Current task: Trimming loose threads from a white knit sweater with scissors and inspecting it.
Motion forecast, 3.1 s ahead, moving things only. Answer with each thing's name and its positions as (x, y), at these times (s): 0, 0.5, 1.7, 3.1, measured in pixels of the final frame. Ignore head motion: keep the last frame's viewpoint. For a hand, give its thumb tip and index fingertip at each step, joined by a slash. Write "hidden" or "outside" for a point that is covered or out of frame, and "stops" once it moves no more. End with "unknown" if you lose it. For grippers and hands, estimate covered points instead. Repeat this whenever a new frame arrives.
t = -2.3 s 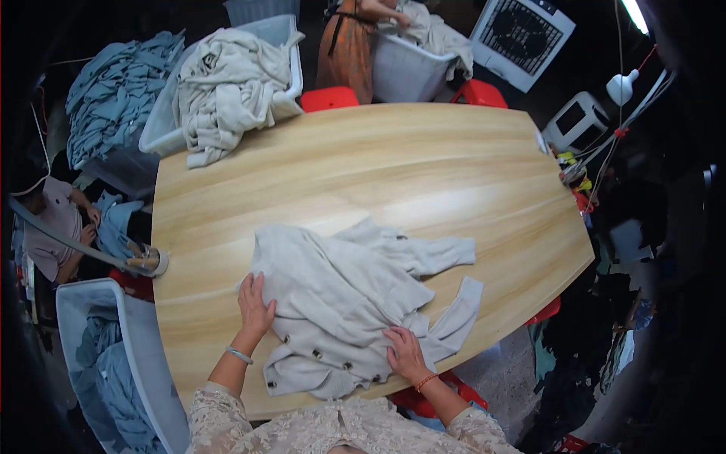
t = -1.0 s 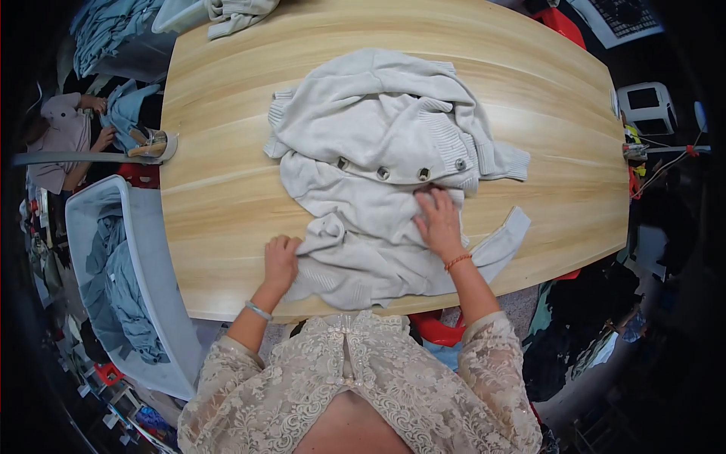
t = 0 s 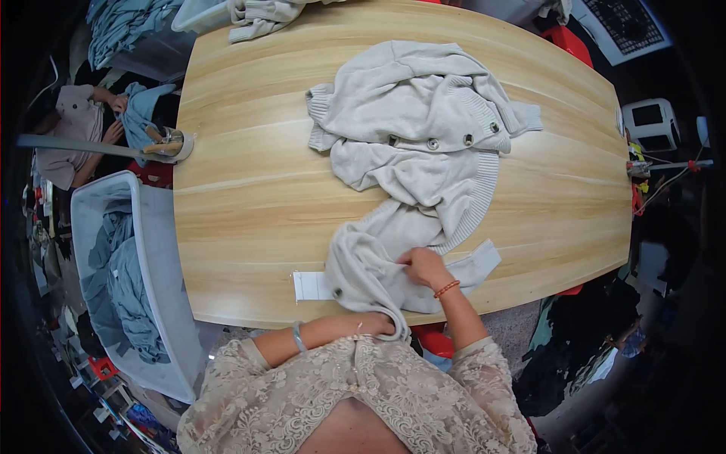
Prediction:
white knit buttoned cardigan: (408, 216) (422, 215) (503, 258) (371, 223)
left hand: (380, 345)/(388, 333) (375, 238)/(382, 219) (491, 269)/(511, 256) (322, 263)/(333, 257)
right hand: (408, 267)/(405, 262) (376, 246)/(394, 229) (562, 351)/(573, 332) (332, 278)/(335, 257)

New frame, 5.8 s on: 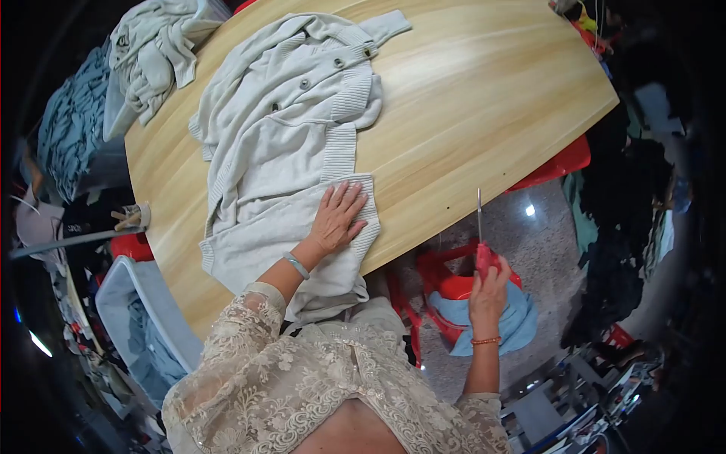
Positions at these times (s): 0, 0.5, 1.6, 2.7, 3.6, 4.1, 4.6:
white knit buttoned cardigan: (289, 204) (283, 210) (285, 206) (271, 202) (287, 189) (288, 187) (276, 197)
red air blow gun with metal nozzle: (484, 257) (414, 236) (388, 225) (251, 249) (372, 63) (365, 51) (372, 197)
left hand: (364, 222)/(365, 194) (369, 224)/(368, 196) (374, 226)/(370, 196) (295, 241)/(281, 213) (259, 165)/(250, 146) (237, 171)/(239, 155) (211, 229)/(206, 220)
right hand: (479, 273)/(489, 266) (415, 248)/(424, 234) (394, 238)/(396, 220) (261, 255)/(261, 242) (386, 79)/(384, 73) (374, 63)/(376, 57) (391, 207)/(387, 192)

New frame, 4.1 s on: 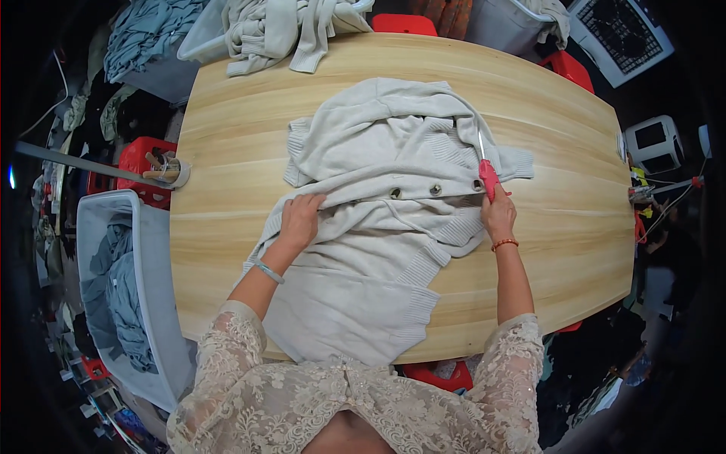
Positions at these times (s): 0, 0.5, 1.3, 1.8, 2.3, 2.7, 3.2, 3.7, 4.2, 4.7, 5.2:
white knit buttoned cardigan: (357, 261) (349, 279) (319, 287) (333, 275) (334, 277) (332, 276) (336, 281) (342, 278) (350, 279) (348, 276) (356, 276)
red air blow gun with metal nozzle: (488, 177) (430, 320) (363, 319) (337, 331) (306, 321) (333, 343) (345, 359) (339, 361) (360, 376) (387, 394) (403, 396)
left hand: (313, 211)/(323, 197) (259, 256)/(257, 243) (261, 253)/(255, 249) (263, 271)/(255, 257) (260, 276)/(258, 263) (289, 293)/(289, 283) (311, 309)/(317, 296) (311, 313)/(314, 306) (339, 326)/(343, 318) (370, 337)/(379, 331) (400, 350)/(408, 341)
right hand: (488, 194)/(492, 189) (441, 335)/(445, 324) (362, 339)/(371, 328) (337, 342)/(345, 334) (308, 332)/(315, 325) (334, 357)/(344, 350) (347, 368)/(350, 359) (339, 373)/(347, 368) (356, 388)/(367, 384) (382, 403)/(392, 398) (397, 404)/(408, 398)

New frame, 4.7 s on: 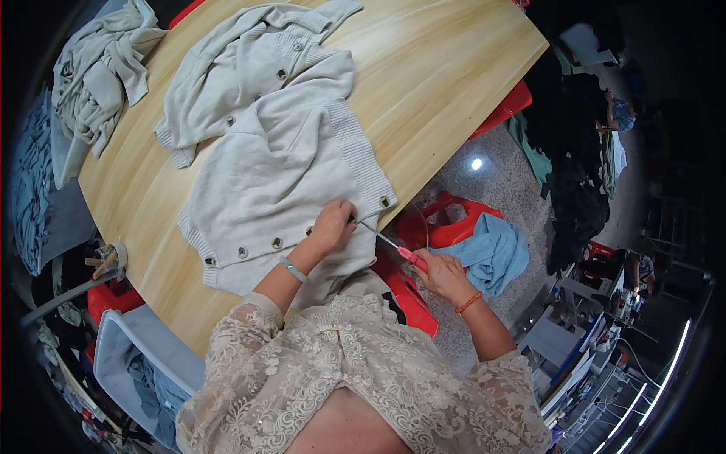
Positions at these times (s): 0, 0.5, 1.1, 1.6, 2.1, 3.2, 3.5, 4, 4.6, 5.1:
white knit buttoned cardigan: (284, 187) (287, 178) (290, 270) stops
white knit buttoned cardigan: (244, 68) (244, 68) (244, 68) (247, 68) (239, 88) (315, 54) outside (270, 164) (256, 166) (255, 168)
red air blow gun with metal nozzle: (411, 258) (428, 248) (443, 205) (351, 62) (300, 50) outside hidden (308, 106) (334, 166) (329, 72)
left hand: (352, 225)/(353, 212) (386, 213)/(385, 199) (362, 171)/(362, 169) (236, 131)/(238, 115) (238, 131)/(223, 117) (247, 37)/(258, 30) unknown
right hand: (415, 269)/(419, 258) (429, 259)/(434, 247) (437, 211)/(447, 212) (365, 73)/(360, 62) (306, 59)/(311, 53) outside outside (314, 130)/(317, 124) (349, 188)/(337, 177) (343, 91)/(346, 80)

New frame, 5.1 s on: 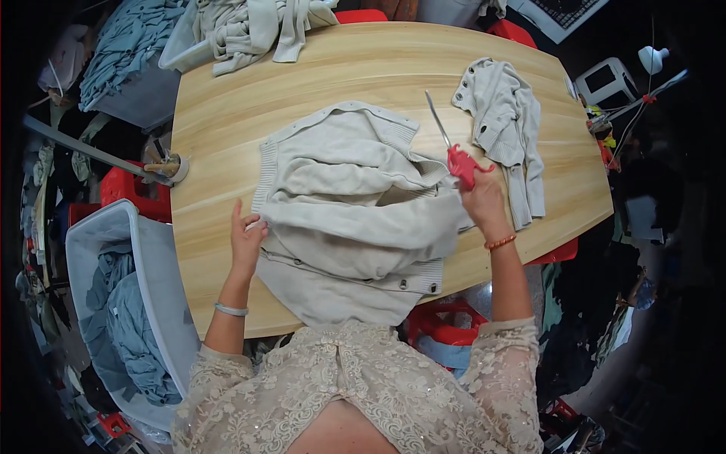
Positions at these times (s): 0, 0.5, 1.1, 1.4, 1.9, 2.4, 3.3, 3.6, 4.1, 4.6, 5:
white knit buttoned cardigan: (352, 193) (357, 188) (357, 199) (354, 224) (360, 214) (353, 212) (352, 214) (350, 213) (352, 213) (348, 211) (356, 204)
red air blow gun with metal nozzle: (462, 166) (435, 197) (483, 241) (506, 264) (475, 272) (462, 298) (445, 294) (425, 286) (323, 270) (433, 287) (460, 215)
left hand: (260, 224)/(244, 203) (279, 204)/(284, 178) (260, 249)/(261, 244) (241, 263)/(243, 261) (373, 279)/(386, 261) (414, 270)/(426, 253) (399, 278)/(414, 257) (348, 274)/(352, 246) (347, 275)/(354, 250) (344, 272)/(346, 246) (285, 193)/(281, 180)
right hand: (463, 187)/(469, 180) (439, 213)/(442, 197) (467, 244)/(465, 246) (483, 275)/(487, 287) (485, 279)/(494, 264) (463, 306)/(471, 304) (447, 299)/(449, 289) (433, 293)/(434, 284) (342, 277)/(345, 272) (433, 299)/(440, 293) (449, 219)/(456, 227)

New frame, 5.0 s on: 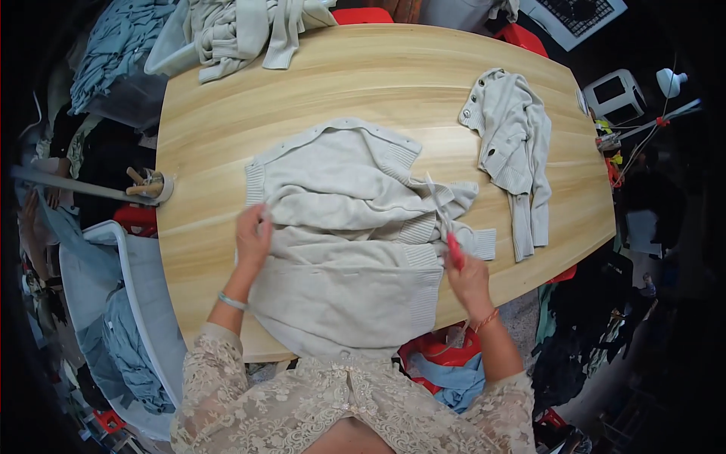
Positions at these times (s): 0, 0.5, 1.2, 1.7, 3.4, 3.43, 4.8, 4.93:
white knit buttoned cardigan: (344, 233) (337, 231) (350, 251) (345, 263) (350, 258) (351, 259) (355, 249) (353, 246)
red air blow gun with metal nozzle: (455, 250) (405, 121) (483, 256) (399, 323) (359, 343) (364, 344) (428, 360) (427, 356)
left hand: (269, 222)/(263, 208) (255, 170)/(242, 154) (218, 263)/(220, 257) (265, 286)/(266, 275) (310, 302)/(310, 292) (317, 303)/(317, 293) (399, 308)/(406, 299) (395, 307)/(399, 302)
right hand: (443, 255)/(450, 261) (403, 141)/(415, 137) (484, 265)/(485, 252) (401, 330)/(406, 317) (362, 354)/(368, 347) (367, 355)/(373, 347) (425, 368)/(432, 362) (426, 367)/(434, 360)

